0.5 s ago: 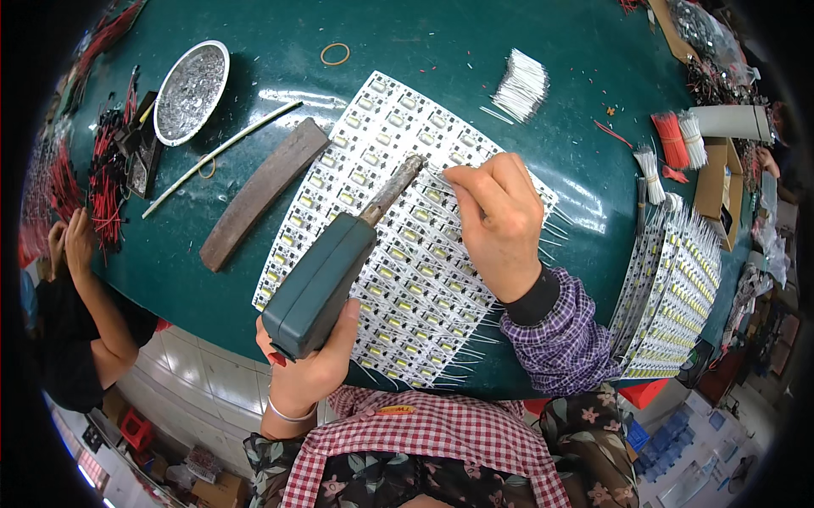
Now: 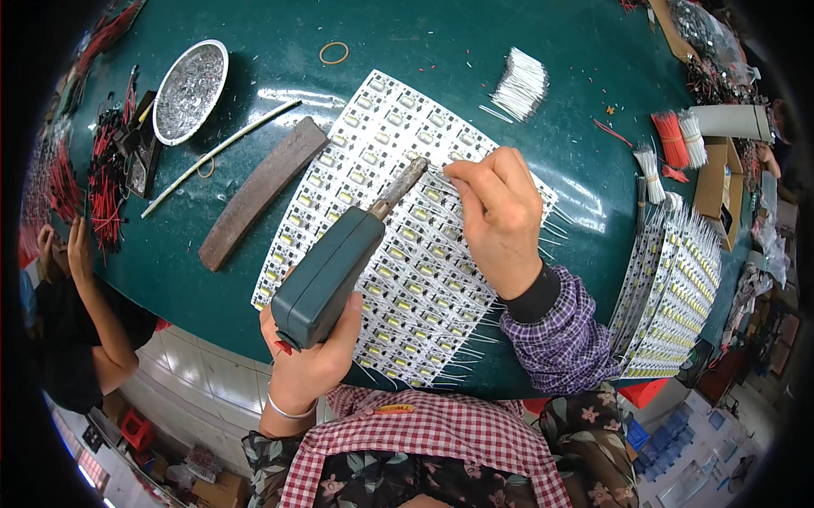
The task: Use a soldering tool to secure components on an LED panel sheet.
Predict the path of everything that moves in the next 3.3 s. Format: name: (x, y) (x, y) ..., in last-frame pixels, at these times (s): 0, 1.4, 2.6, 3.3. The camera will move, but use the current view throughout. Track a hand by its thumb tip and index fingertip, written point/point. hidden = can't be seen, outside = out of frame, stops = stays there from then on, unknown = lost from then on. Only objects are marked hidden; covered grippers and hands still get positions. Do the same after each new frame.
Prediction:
dark green soldering gun: (338, 263) (344, 247) (338, 242) (324, 238)
short white wire: (438, 168) (445, 155) (450, 149) (450, 148)
left hand: (357, 303)/(352, 292) (363, 287)/(355, 274) (358, 285)/(358, 275) (340, 283)/(327, 260)
right hand: (464, 181)/(457, 173) (464, 173)/(463, 165) (469, 159)/(468, 153) (471, 156)/(469, 152)

